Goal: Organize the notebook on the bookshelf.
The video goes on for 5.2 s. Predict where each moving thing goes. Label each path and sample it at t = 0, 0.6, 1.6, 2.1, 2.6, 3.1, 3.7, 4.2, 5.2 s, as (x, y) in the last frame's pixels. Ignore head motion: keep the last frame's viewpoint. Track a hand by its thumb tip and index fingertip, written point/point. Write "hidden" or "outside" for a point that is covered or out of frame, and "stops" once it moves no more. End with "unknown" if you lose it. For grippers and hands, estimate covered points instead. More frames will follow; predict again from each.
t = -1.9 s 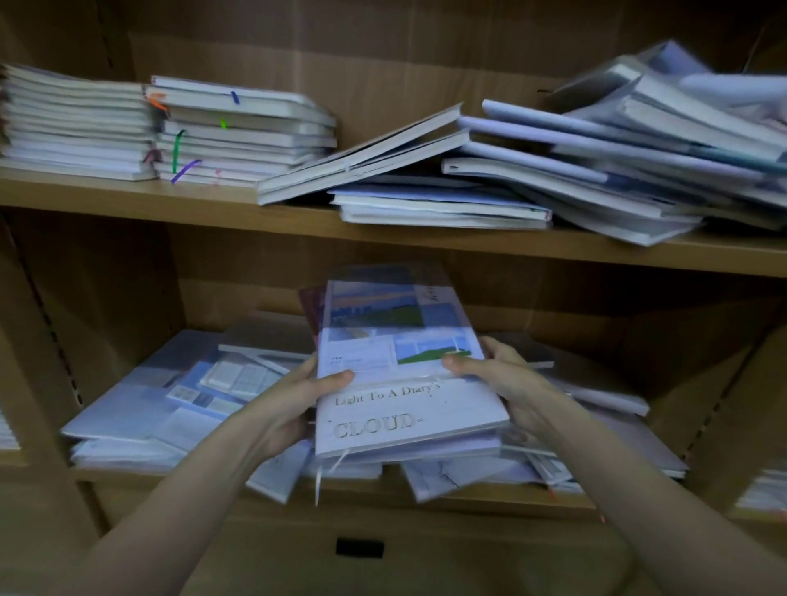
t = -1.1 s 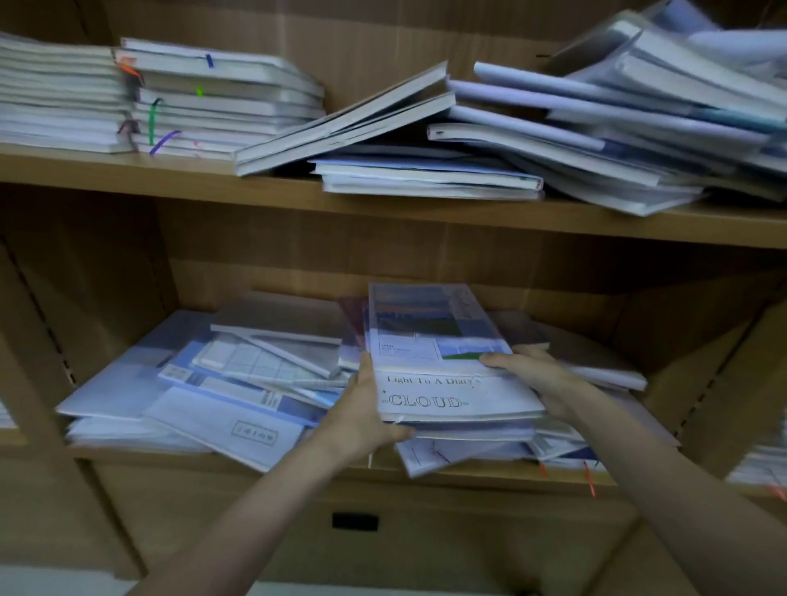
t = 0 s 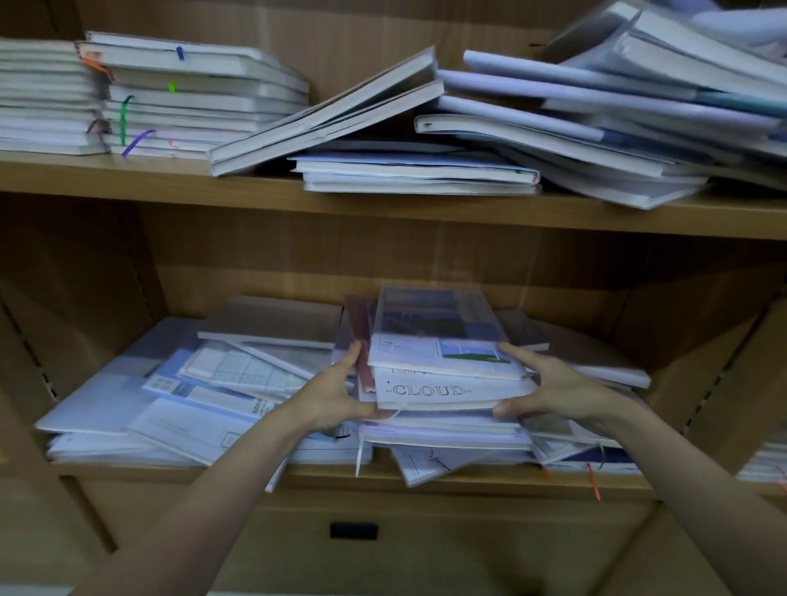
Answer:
stack of notebooks with landscape cover: (437, 362) (432, 360) (460, 346) stops
white notebook with stamp label: (203, 433) (203, 433) (203, 433) (203, 433) (207, 434) (207, 448) (212, 419) (48, 484) (1, 573)
blue notebook with photo cover: (209, 391) (209, 391) (209, 391) (209, 391) (209, 391) (173, 405) (197, 386) (15, 416) outside
left hand: (394, 410)/(372, 334) (362, 387)/(351, 341) (184, 386)/(175, 360) (174, 386)/(164, 357) (178, 394)/(168, 409) (193, 407)/(183, 413) (190, 356)/(182, 364) (28, 395)/(16, 405) (11, 493)/(54, 488)
right hand: (489, 415)/(487, 344) (456, 383)/(478, 345) (273, 404)/(280, 334) (279, 391)/(293, 350) (362, 391)/(353, 365) (287, 403)/(260, 349) (294, 396)/(295, 351) (173, 419)/(181, 391) (154, 483)/(139, 468)

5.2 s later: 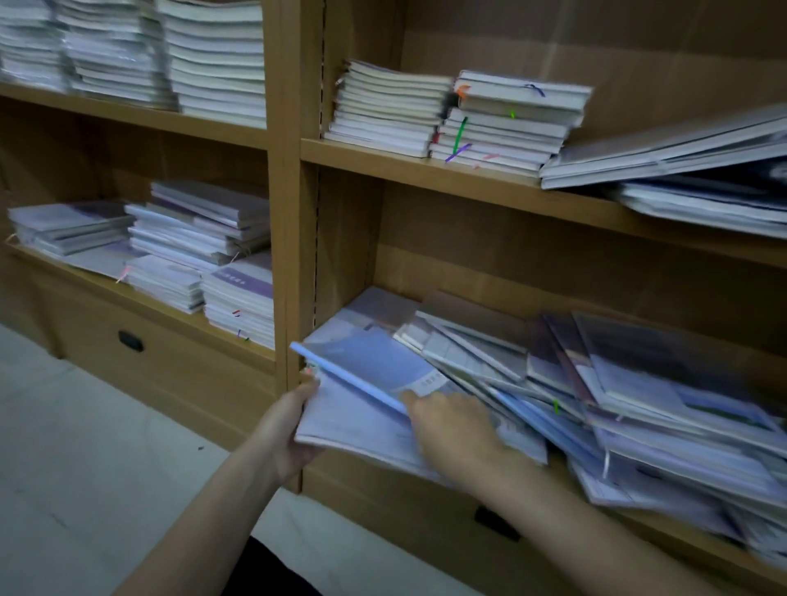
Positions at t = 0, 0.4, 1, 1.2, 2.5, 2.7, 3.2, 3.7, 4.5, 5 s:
white notebook with stamp label: (357, 430) (348, 455) (319, 359) (355, 308) (453, 389) (436, 385) (376, 312) (371, 304) (344, 251) (365, 310)
blue notebook with photo cover: (381, 369) (389, 405) (456, 341) (481, 369) (479, 449) (435, 453) (380, 348) (398, 300) (360, 261) hidden
pale grid-pattern notebook: (449, 350) (449, 350) hidden hidden hidden hidden hidden (436, 339) (450, 323) hidden
left hand: (326, 382)/(341, 388) (347, 402)/(349, 405) (281, 329)/(289, 322) (330, 296)/(334, 268) (400, 389)/(402, 347) (387, 380)/(400, 343) (362, 354)/(368, 319) (372, 318)/(360, 314) (336, 282)/(326, 297) (363, 340)/(361, 326)
right hand: (425, 409)/(407, 395) (442, 412)/(445, 391) (507, 350)/(504, 346) (534, 378)/(532, 368) (558, 367)/(508, 395) (481, 410)/(466, 412) (392, 333)/(388, 332) (444, 362)/(451, 337) (419, 321)/(421, 314) (446, 281)/(456, 268)

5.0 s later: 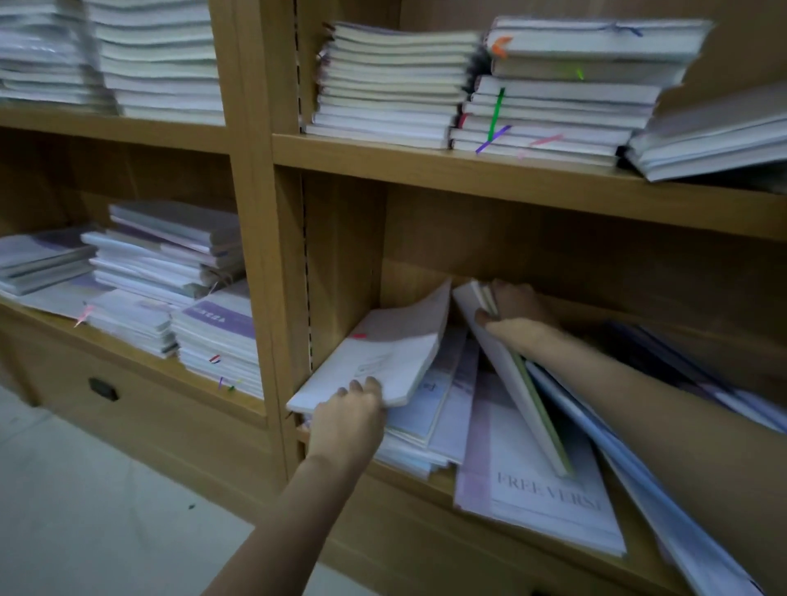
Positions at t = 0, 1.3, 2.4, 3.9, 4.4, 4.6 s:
stack of notebooks with landscape cover: (713, 381) (713, 381) (713, 381) (713, 381) (713, 381) outside
white notebook with stamp label: (375, 354) (354, 383) hidden hidden hidden hidden
notebook with green tree cover: (514, 369) (421, 373) (371, 373) (389, 364) (365, 359) (365, 359)
left hand: (374, 394)/(371, 373) (392, 418)/(381, 388) (328, 366)/(337, 362) (356, 431)/(375, 364) (520, 461)/(513, 408) (673, 436)/(663, 461)
right hand: (476, 309)/(486, 289) (438, 403)/(434, 387) (446, 501)/(433, 414) (415, 445)/(415, 395) (715, 443)/(697, 410) outside

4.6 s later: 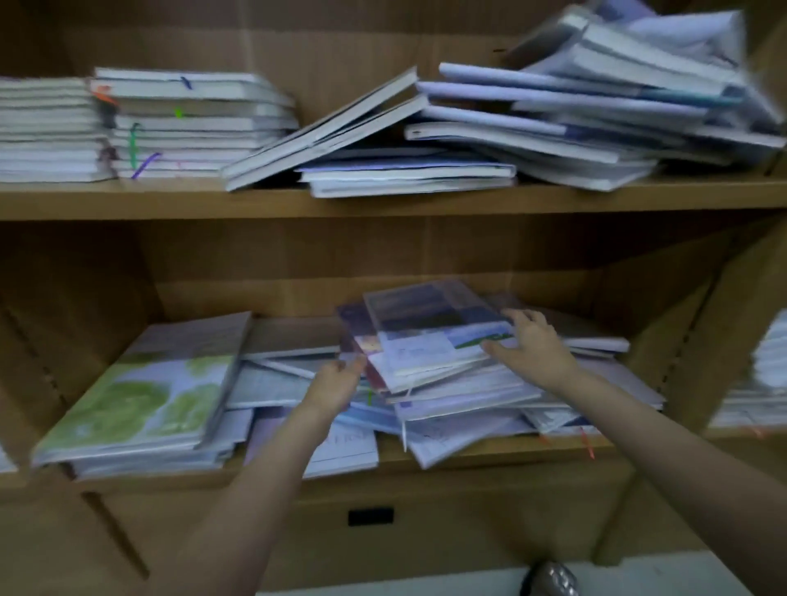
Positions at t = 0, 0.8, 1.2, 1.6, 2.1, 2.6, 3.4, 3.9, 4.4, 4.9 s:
stack of notebooks with landscape cover: (437, 344) (441, 335) (571, 319) (593, 329) (582, 325) (583, 333) stops
left hand: (365, 355)/(369, 374) (416, 341)/(416, 339) (536, 306)/(517, 313) (568, 321)/(540, 322) (562, 327)/(552, 328) (576, 350)/(567, 348) (541, 314)/(534, 303) (562, 338)/(529, 321) (418, 357)/(417, 324) (297, 413)/(300, 376)
right hand: (479, 341)/(500, 311) (493, 313)/(490, 300) (631, 299)/(625, 292) (577, 407)/(586, 324) (583, 396)/(579, 319) (584, 401)/(595, 321) (554, 375)/(561, 310) (588, 401)/(593, 326) (514, 345)/(514, 314) (372, 370)/(385, 335)

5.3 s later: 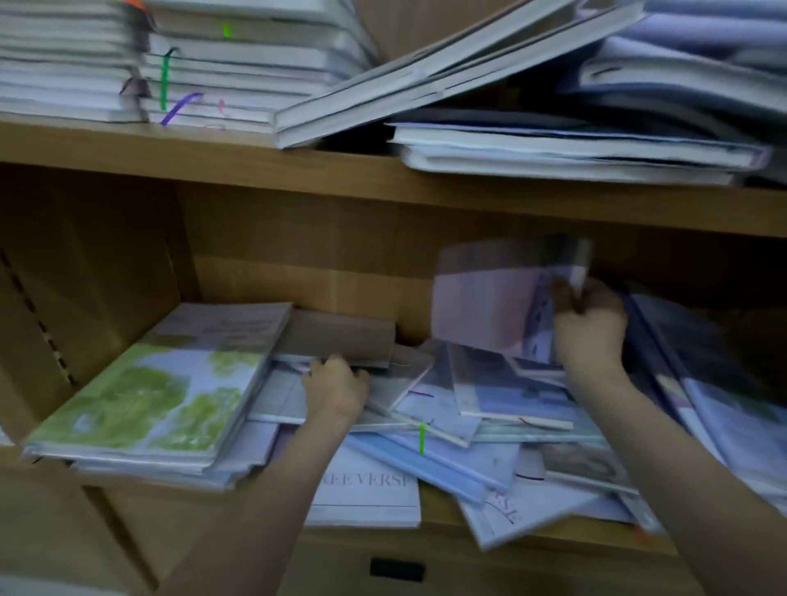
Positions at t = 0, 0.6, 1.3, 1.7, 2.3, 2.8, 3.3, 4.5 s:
pink and lavender notebook: (504, 301) (491, 357) (491, 365) (521, 352) (367, 419) (231, 373) outside outside
grey-green notebook with yellow ribbon: (334, 339) (336, 340) (346, 373) (350, 398) (366, 509) (226, 136) hidden outside
blue snow-scene notebook with green ribbon: (437, 399) (437, 399) (437, 399) (437, 399) hidden hidden hidden (431, 415)
left hand: (355, 368)/(340, 371) (383, 353)/(379, 337) (340, 410)/(334, 408) (333, 440)/(337, 434) (335, 446)/(336, 423) outside/(78, 325) outside (276, 411)/(280, 378)
right hand: (555, 275)/(552, 288) (512, 372)/(534, 363) (522, 380)/(538, 359) (575, 388)/(579, 365) (396, 452)/(427, 404) (281, 439)/(369, 270) outside (431, 388)/(429, 375)

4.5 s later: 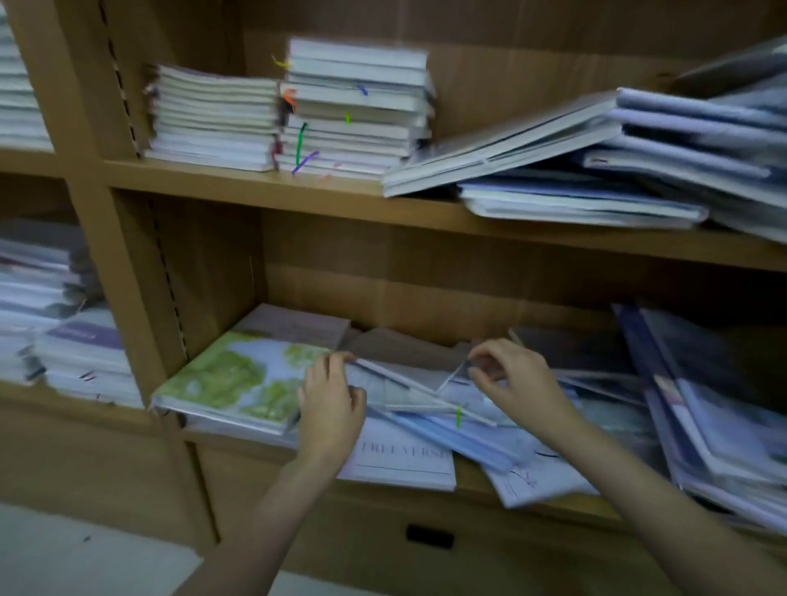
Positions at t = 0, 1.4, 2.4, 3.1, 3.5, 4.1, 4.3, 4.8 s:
grey notebook with purple ribbon: (400, 379) (430, 390) (364, 415) (348, 409) (256, 348) (223, 379) (223, 379) hidden
blue snow-scene notebook with green ribbon: (467, 396) (470, 358) (453, 377) (413, 425) (305, 352) (274, 369) stops
left hand: (350, 384)/(352, 360) (378, 403)/(389, 400) (332, 393)/(339, 400) (381, 412)/(372, 393) (278, 346)/(238, 317) (345, 402)/(350, 400) (374, 433)/(381, 428) (359, 394)/(363, 401)
right hand: (470, 372)/(468, 362) (492, 412)/(475, 388) (487, 395)/(475, 389) (433, 417)/(432, 392) (333, 347)/(333, 334) (379, 416)/(396, 379) (424, 403)/(437, 381) (424, 434)/(427, 381)

